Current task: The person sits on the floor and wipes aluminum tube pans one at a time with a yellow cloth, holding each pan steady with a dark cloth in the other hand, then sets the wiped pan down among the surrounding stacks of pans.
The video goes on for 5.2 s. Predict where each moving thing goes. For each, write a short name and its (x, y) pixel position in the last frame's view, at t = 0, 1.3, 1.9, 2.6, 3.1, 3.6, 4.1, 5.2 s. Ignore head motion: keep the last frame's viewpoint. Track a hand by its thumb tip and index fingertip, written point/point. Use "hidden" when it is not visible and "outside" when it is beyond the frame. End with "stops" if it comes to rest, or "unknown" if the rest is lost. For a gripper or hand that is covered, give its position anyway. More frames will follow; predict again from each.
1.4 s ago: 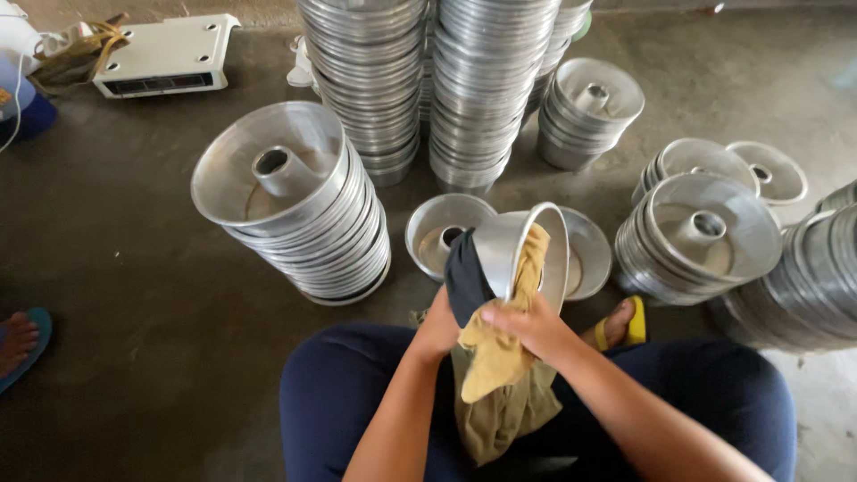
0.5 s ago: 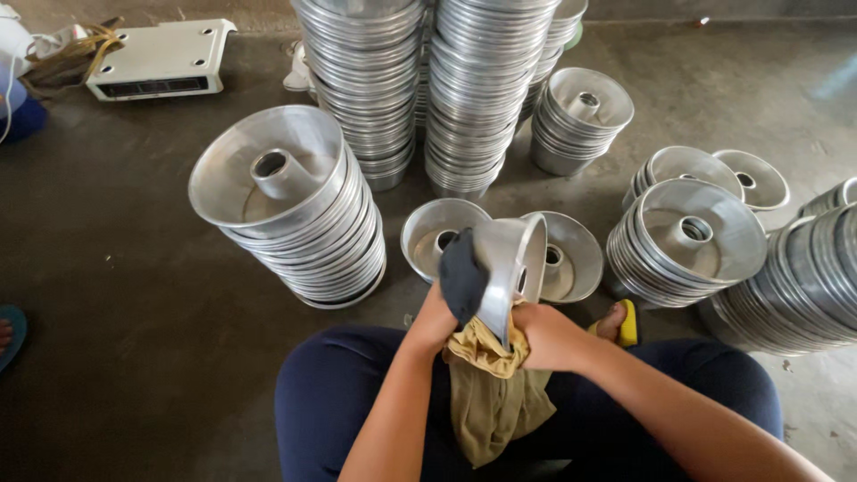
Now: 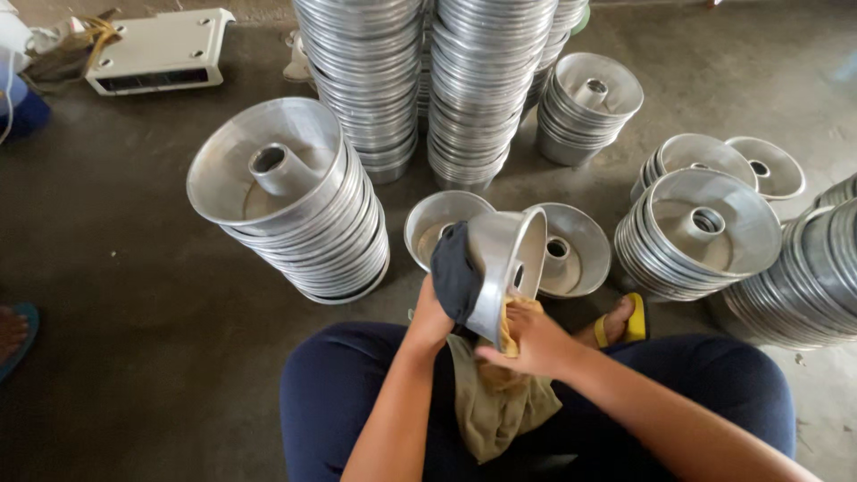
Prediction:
yellow cloth: (512, 341) (571, 322) (363, 207) (623, 315) (595, 305) (599, 302) (589, 241) (561, 241)
dark cloth: (454, 273) (438, 287) (458, 289) (452, 286) (448, 288) (451, 288) (453, 291) (457, 293)
aluminum tube pan: (506, 268) (498, 250) (244, 126) (264, 161) stops
aluminum tube pan: (565, 250) (565, 250) (565, 250) (565, 250) (545, 251) (551, 246) (535, 194) (501, 190)
left hand: (468, 274)/(466, 252) (417, 252)/(452, 233) (419, 259)/(442, 245) (409, 258)/(437, 255) (406, 263)/(430, 261) (416, 256)/(437, 260) (412, 271)/(436, 259) (418, 272)/(437, 260)
right hand: (480, 354)/(483, 321) (553, 252)/(555, 226) (324, 106)/(342, 103) (604, 257)/(621, 268) (583, 264)/(608, 268) (595, 254)/(613, 254) (580, 224)/(605, 196) (538, 245)/(555, 225)

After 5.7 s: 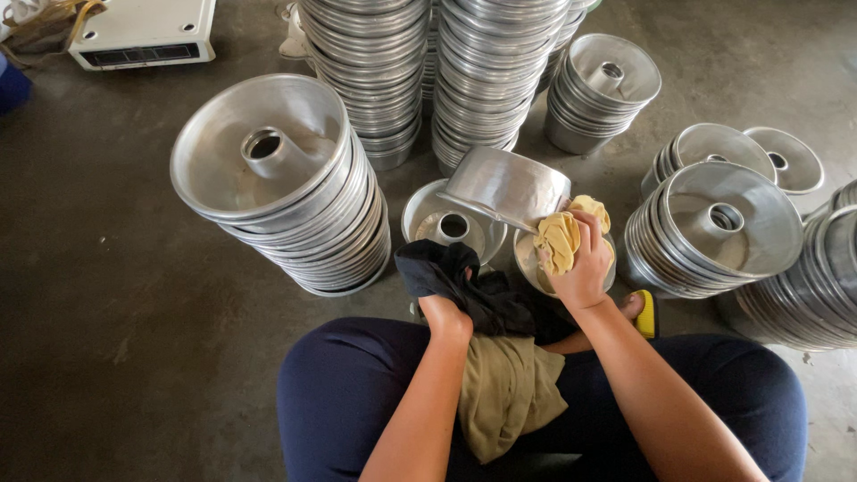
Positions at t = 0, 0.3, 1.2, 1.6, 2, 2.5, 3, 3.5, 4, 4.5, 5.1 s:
yellow cloth: (564, 237) (563, 237) (562, 237) (570, 267) (594, 284) (513, 315) (486, 390) (508, 356) (538, 337) (556, 329) (520, 321)
dark cloth: (458, 284) (459, 284) (457, 284) (459, 278) (463, 281) (457, 270) (465, 277) (481, 273) (490, 273) (494, 268) (478, 257)
aluminum tube pan: (508, 189) (506, 190) (505, 189) (534, 192) (513, 233) (522, 262) (542, 272) (559, 259) (562, 248) (544, 234) (553, 247)
left hand: (419, 261)/(439, 251) (418, 261)/(438, 251) (418, 263)/(438, 248) (416, 248)/(438, 250) (448, 240)/(472, 232) (465, 260)/(468, 241) (488, 268)/(480, 233) (508, 297)/(491, 243) (507, 286)/(511, 263) (508, 286)/(504, 250) (495, 273)/(493, 248)
right hand: (542, 242)/(561, 221) (539, 242)/(560, 222) (539, 242)/(561, 217) (577, 225)/(591, 210) (584, 235)/(586, 230) (485, 361)/(480, 319) (475, 361)/(477, 308) (499, 296)/(518, 273) (525, 266)/(524, 251) (530, 270)/(532, 251) (506, 244)/(506, 239)

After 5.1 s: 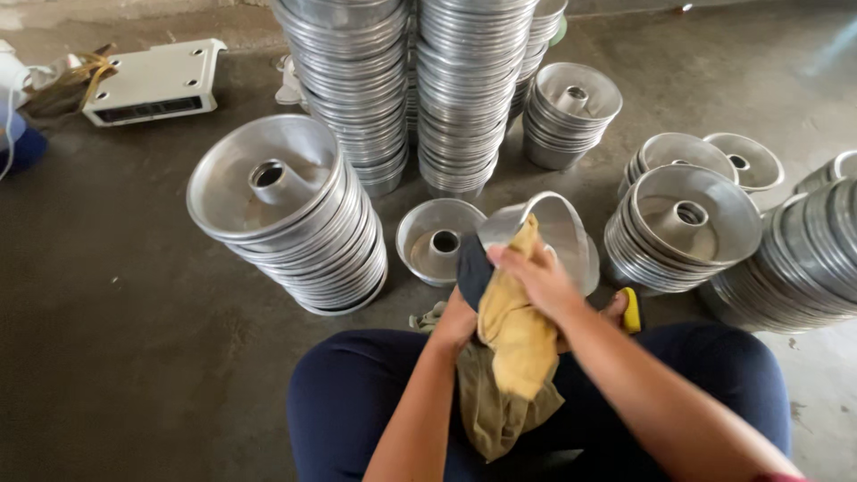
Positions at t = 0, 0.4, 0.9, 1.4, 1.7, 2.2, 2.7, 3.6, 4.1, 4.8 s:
yellow cloth: (517, 328) (512, 348) (500, 324) (499, 348) (516, 333) (515, 281) (547, 266) (526, 247) (381, 189) (617, 316)
dark cloth: (473, 272) (441, 279) (444, 276) (439, 276) (454, 267) (434, 277) (451, 281) (456, 286) (459, 290) (452, 290)
aluminum tube pan: (536, 248) (493, 250) (496, 260) (502, 274) (492, 233) (487, 243) (501, 270) (446, 144) (253, 170) (253, 170)
left hand: (490, 285)/(487, 262) (443, 267)/(455, 260) (444, 270)/(446, 252) (452, 267)/(457, 257) (472, 273)/(469, 254) (438, 263)/(462, 257) (454, 265)/(464, 250) (415, 251)/(440, 238) (420, 256)/(444, 250) (410, 261)/(428, 250)
right hand: (497, 255)/(497, 252) (488, 315)/(492, 291) (495, 335)/(474, 306) (485, 343)/(468, 319) (508, 300)/(515, 279) (514, 310)/(491, 292) (530, 312)/(502, 296) (517, 172)/(511, 173) (351, 106)/(372, 118) (581, 274)/(617, 272)

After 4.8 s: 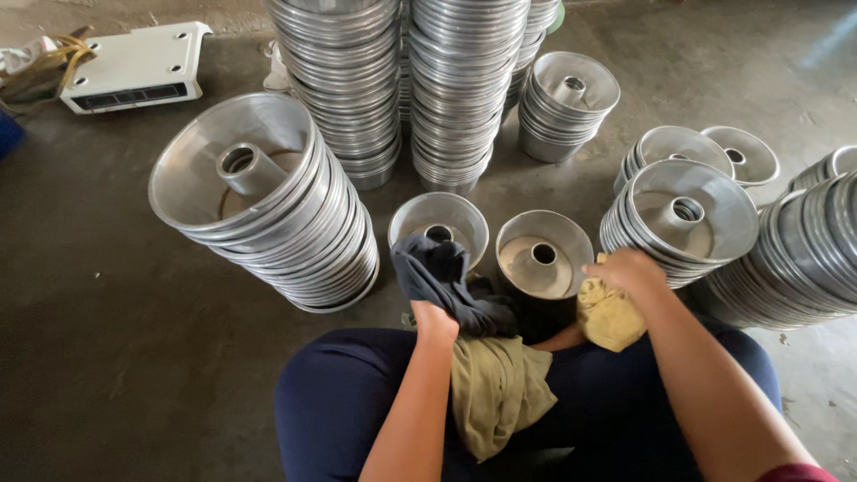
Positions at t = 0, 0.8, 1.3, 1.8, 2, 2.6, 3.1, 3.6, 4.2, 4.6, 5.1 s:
yellow cloth: (611, 311) (589, 289) (556, 236) (557, 230) (556, 230) (553, 232) (549, 232) (545, 290) (603, 254) (528, 234) (504, 278)
dark cloth: (446, 285) (445, 298) (452, 300) (451, 302) (450, 302) (453, 300) (453, 300) (450, 290) (450, 295) (468, 286) (447, 286)
aluminum tube pan: (544, 254) (543, 196) (471, 198) (465, 203) (464, 204) (460, 209) (463, 213) (499, 188) (481, 234) (503, 277) (497, 277)
left hand: (403, 255)/(421, 245) (390, 283)/(404, 269) (390, 286)/(410, 267) (389, 285)/(410, 266) (389, 285)/(411, 266) (392, 285)/(407, 268) (391, 286)/(408, 267) (416, 258)/(435, 245) (432, 254)/(449, 242) (473, 272)/(475, 253) (451, 268)/(461, 249)
right hand: (576, 268)/(611, 266) (584, 238)/(599, 227) (542, 227)/(554, 225) (533, 232)/(552, 231) (533, 230)/(552, 231) (530, 235)/(550, 233) (531, 239)/(545, 237) (545, 237)/(547, 232) (649, 199)/(644, 199) (514, 287)/(492, 259) (489, 252)/(485, 249)

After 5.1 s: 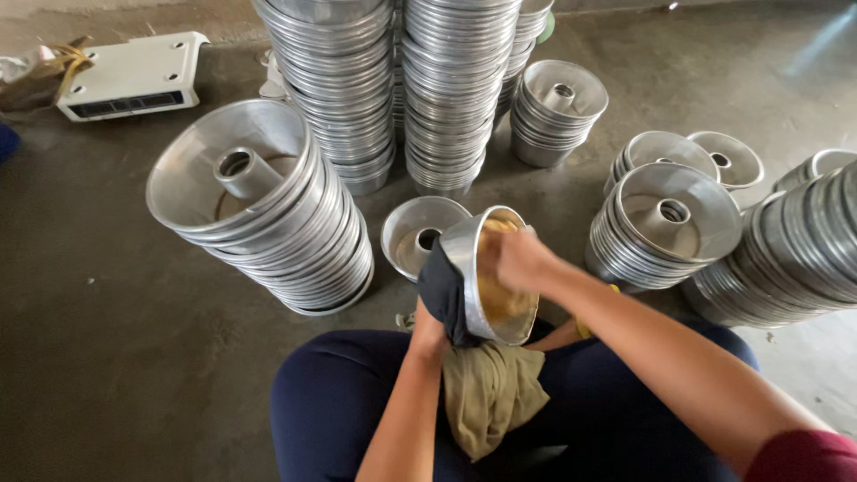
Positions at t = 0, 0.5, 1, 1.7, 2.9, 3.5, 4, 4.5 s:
yellow cloth: (498, 281) (503, 291) (508, 305) (510, 301) (514, 307) (522, 322) (499, 281) (496, 245)
dark cloth: (442, 289) (444, 291) (446, 293) (440, 295) (435, 299) (449, 307) (437, 298) (429, 295)
aluminum tube pan: (487, 274) (484, 279) (484, 282) (489, 284) (488, 287) (493, 292) (482, 279) (473, 275)
left hand: (446, 272)/(456, 253) (452, 272)/(458, 255) (457, 281)/(459, 261) (447, 283)/(452, 261) (458, 285)/(459, 258) (459, 296)/(460, 279) (439, 271)/(450, 250) (432, 273)/(442, 260)
right hand: (483, 255)/(480, 252) (486, 255)/(478, 254) (478, 274)/(471, 260) (490, 245)/(477, 249) (486, 247)/(478, 257) (491, 274)/(483, 261) (479, 269)/(475, 255) (480, 289)/(472, 274)

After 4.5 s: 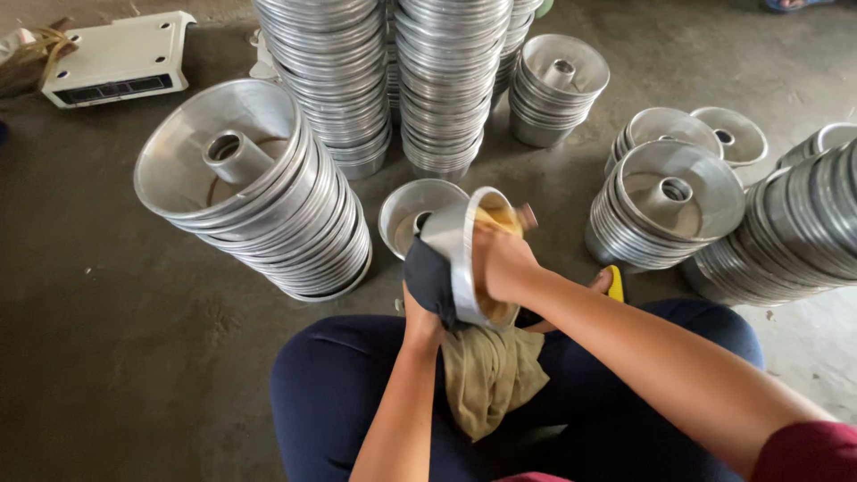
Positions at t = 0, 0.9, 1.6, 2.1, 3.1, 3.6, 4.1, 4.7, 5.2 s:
yellow cloth: (495, 228) (491, 276) (503, 214) (501, 283) (498, 288) (586, 258) (577, 288) (463, 171) (397, 169)
dark cloth: (428, 278) (427, 279) (430, 275) (434, 270) (432, 272) (392, 273) (384, 271) (447, 274) (458, 283)
aluminum tube pan: (473, 258) (472, 257) (485, 248) (479, 256) (475, 256) (455, 226) (465, 233) (390, 44) (224, 136)
left hand: (431, 256)/(441, 244) (433, 258)/(440, 237) (430, 246)/(453, 241) (448, 256)/(449, 239) (448, 265)/(443, 244) (383, 245)/(411, 226) (389, 245)/(414, 226) (379, 237)/(403, 224) (389, 240)/(406, 219)
right hand: (480, 272)/(471, 257) (469, 242)/(471, 230) (492, 274)/(477, 239) (479, 245)/(473, 220) (476, 230)/(473, 236) (600, 221)/(561, 215) (579, 240)/(569, 239) (471, 83)/(462, 82) (353, 103)/(389, 121)

